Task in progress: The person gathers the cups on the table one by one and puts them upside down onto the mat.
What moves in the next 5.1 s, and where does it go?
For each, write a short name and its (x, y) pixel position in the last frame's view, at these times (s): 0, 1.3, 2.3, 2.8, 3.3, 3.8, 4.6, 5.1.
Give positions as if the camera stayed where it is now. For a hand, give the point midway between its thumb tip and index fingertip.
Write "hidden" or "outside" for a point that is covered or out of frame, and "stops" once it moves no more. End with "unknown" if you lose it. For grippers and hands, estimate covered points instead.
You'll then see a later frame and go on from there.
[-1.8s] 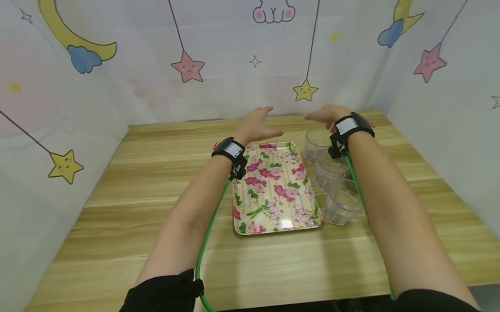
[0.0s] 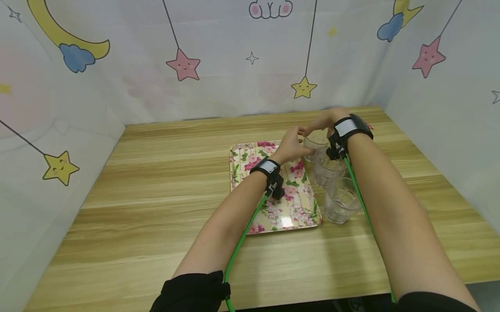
clear plastic cup: (316, 143) (312, 134) (297, 117) (293, 111) (287, 109) (280, 109) (267, 112) (258, 113)
left hand: (306, 141) (302, 130) (285, 114) (279, 105) (273, 104) (265, 102) (250, 106) (242, 108)
right hand: (302, 130) (306, 113) (303, 114) (296, 106) (291, 103) (283, 100) (269, 105) (261, 107)

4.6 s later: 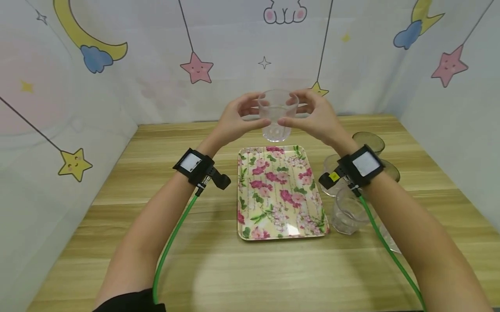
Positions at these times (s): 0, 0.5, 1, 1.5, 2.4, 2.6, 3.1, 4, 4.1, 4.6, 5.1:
clear plastic cup: (277, 115) (269, 117) (261, 118) (257, 115) (255, 115) (256, 114) (254, 112) (253, 114) stops
left hand: (261, 109) (253, 111) (246, 112) (247, 115) (244, 120) (243, 119) (240, 117) (237, 117) (237, 117) (235, 114) (234, 114)
right hand: (280, 108) (271, 110) (264, 112) (261, 110) (262, 111) (263, 111) (263, 113) (265, 120) (265, 121) (266, 123) (262, 128)

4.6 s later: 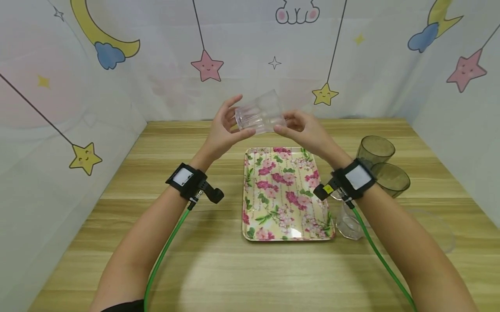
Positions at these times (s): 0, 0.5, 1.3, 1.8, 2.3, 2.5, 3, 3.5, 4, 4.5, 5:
clear plastic cup: (261, 114) (261, 116) (262, 120) (263, 124) (262, 127) (262, 128) (263, 129) (263, 129) (264, 130) (263, 131) (262, 124)
left hand: (244, 113) (244, 114) (244, 122) (245, 124) (247, 127) (247, 127) (248, 126) (248, 123) (248, 131) (251, 133) (253, 127)
right hand: (274, 124) (271, 129) (274, 126) (259, 126) (247, 135) (247, 136) (249, 134) (250, 131) (252, 130) (252, 130) (254, 125)

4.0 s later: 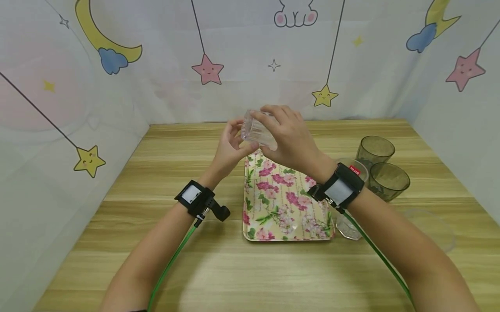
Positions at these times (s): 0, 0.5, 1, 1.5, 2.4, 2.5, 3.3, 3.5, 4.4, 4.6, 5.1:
clear plastic cup: (263, 131) (262, 132) (261, 125) (263, 119) (266, 128) (266, 128) (267, 131) (265, 133) (260, 140) (259, 145) (261, 148)
left hand: (247, 132) (251, 134) (252, 128) (251, 123) (253, 130) (254, 130) (251, 127) (251, 128) (250, 136) (249, 139) (252, 143)
right hand: (251, 131) (251, 131) (253, 126) (261, 120) (264, 124) (264, 125) (266, 126) (265, 127) (258, 135) (258, 139) (259, 142)

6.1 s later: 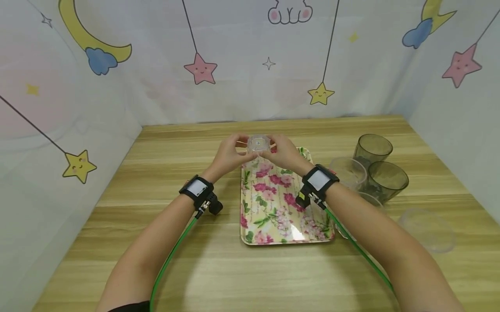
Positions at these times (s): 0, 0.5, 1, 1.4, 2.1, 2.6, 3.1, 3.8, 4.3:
left hand: (249, 147) (249, 147) (248, 148) (248, 142) (261, 144) (276, 155) (288, 169) (302, 183) (310, 191)
right hand: (257, 146) (257, 145) (258, 145) (260, 134) (265, 132) (276, 143) (282, 151) (296, 157) (308, 164)

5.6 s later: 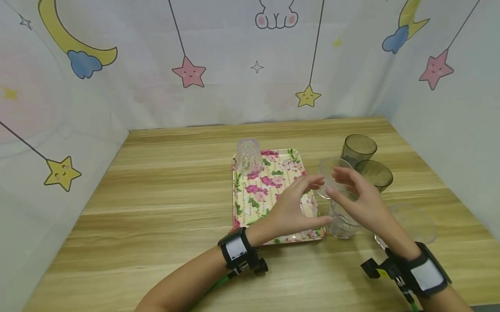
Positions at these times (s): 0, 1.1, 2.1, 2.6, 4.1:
left hand: (322, 197) (334, 207) (335, 212) (336, 211) (339, 210)
right hand: (324, 179) (339, 192) (349, 192) stops

